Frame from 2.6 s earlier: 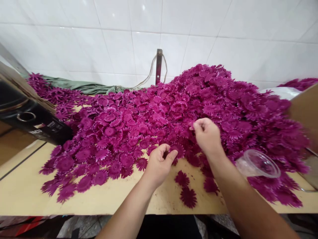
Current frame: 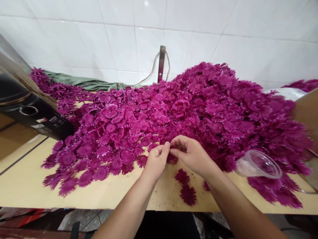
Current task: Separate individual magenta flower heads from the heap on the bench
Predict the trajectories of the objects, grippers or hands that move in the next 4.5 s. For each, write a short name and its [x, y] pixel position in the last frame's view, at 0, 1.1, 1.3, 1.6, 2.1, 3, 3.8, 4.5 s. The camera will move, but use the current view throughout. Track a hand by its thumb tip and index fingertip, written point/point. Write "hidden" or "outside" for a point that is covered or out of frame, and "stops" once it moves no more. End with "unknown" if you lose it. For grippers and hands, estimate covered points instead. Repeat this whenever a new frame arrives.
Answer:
left hand: [174, 142]/[169, 157] [176, 151]/[171, 159] [173, 149]/[166, 159] [175, 146]/[166, 158] [174, 149]/[170, 160] [177, 153]/[180, 157] [166, 115]/[166, 116] [215, 147]/[218, 150]
right hand: [172, 149]/[172, 149] [190, 128]/[189, 130] [194, 124]/[195, 118] [172, 157]/[174, 154] [196, 125]/[200, 128] [180, 142]/[180, 146] [196, 157]/[196, 160] [221, 140]/[212, 151]

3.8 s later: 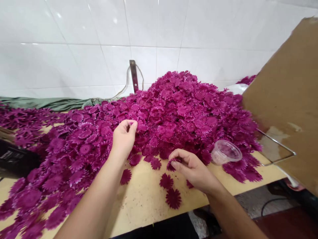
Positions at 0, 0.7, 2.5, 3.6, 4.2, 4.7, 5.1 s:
magenta flower head: hidden hidden [157, 163] [173, 163] [162, 153] [161, 175] [161, 175]
left hand: [140, 125]/[140, 126] [186, 146]/[189, 148] [161, 162]/[160, 163] [168, 158]/[162, 170] [157, 151]/[158, 164] [162, 143]/[164, 138] [142, 125]/[145, 132]
right hand: [169, 160]/[171, 162] [188, 139]/[185, 150] [220, 147]/[217, 144] [181, 122]/[177, 122] [162, 146]/[162, 151] [162, 141]/[164, 144] [161, 150]/[165, 155]

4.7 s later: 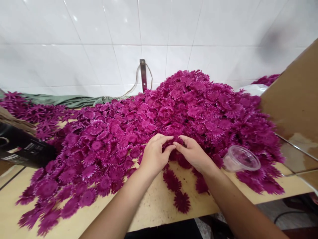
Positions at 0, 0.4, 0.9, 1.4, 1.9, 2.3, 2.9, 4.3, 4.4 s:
left hand: [172, 145]/[174, 139] [152, 125]/[155, 132] [175, 140]/[180, 139] [171, 133]/[170, 136] [183, 142]/[186, 142] [175, 137]/[177, 140] [189, 148]/[191, 148] [184, 143]/[184, 146] [184, 140]/[186, 143]
right hand: [172, 142]/[174, 145] [171, 151]/[175, 157] [180, 144]/[181, 148] [185, 147]/[189, 157] [189, 142]/[192, 151] [187, 146]/[192, 157] [191, 144]/[196, 156] [189, 149]/[194, 157] [190, 147]/[193, 154]

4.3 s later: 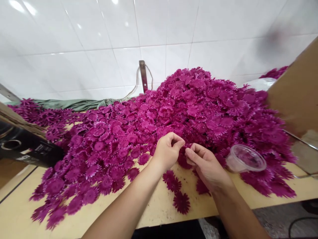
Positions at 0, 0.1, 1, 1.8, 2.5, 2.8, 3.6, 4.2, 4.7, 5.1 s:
left hand: [183, 143]/[183, 146] [183, 141]/[185, 143] [184, 149]/[187, 144] [188, 151]/[187, 149] [167, 126]/[168, 121] [191, 149]/[192, 145] [167, 123]/[169, 124] [128, 138]/[130, 138] [118, 133]/[123, 129] [134, 133]/[136, 136]
right hand: [187, 149]/[193, 158] [187, 147]/[192, 154] [183, 150]/[184, 150] [189, 141]/[192, 156] [188, 145]/[189, 147] [186, 144]/[189, 148] [190, 146]/[195, 141] [174, 142]/[172, 140] [129, 147]/[128, 147] [142, 129]/[149, 132]

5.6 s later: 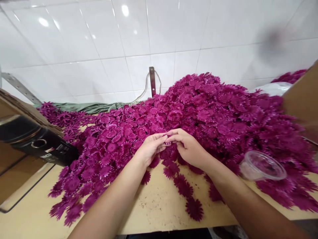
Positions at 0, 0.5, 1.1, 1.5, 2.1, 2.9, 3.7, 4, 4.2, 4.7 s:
magenta flower head: [168, 140] [178, 141] [178, 138] [175, 144] [185, 150] [172, 158] hidden hidden hidden hidden
left hand: [170, 137]/[170, 135] [176, 137]/[175, 145] [183, 140]/[174, 150] [177, 140]/[172, 150] [187, 151]/[180, 158] [176, 154]/[170, 160] [169, 150]/[169, 161] [169, 152]/[170, 162] [171, 156]/[171, 161] [166, 150]/[162, 161]
right hand: [176, 143]/[165, 143] [175, 145]/[176, 141] [183, 129]/[178, 131] [200, 125]/[197, 115] [195, 124]/[192, 126] [250, 165]/[248, 157] [174, 157]/[168, 155] [171, 155]/[167, 157] [181, 132]/[178, 134] [167, 156]/[167, 148]

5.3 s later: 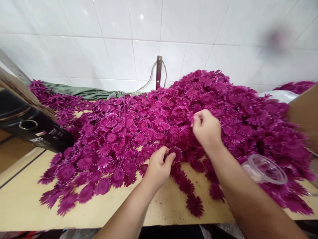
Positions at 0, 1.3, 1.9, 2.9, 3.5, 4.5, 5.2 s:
left hand: [173, 151]/[168, 157] [170, 141]/[164, 154] [175, 147]/[172, 153] [171, 145]/[163, 156] stops
right hand: [194, 121]/[190, 121] [171, 151]/[169, 152] [183, 130]/[182, 122] [180, 128]/[176, 121] [172, 149]/[172, 150] [173, 146]/[170, 144] [177, 137]/[174, 128]

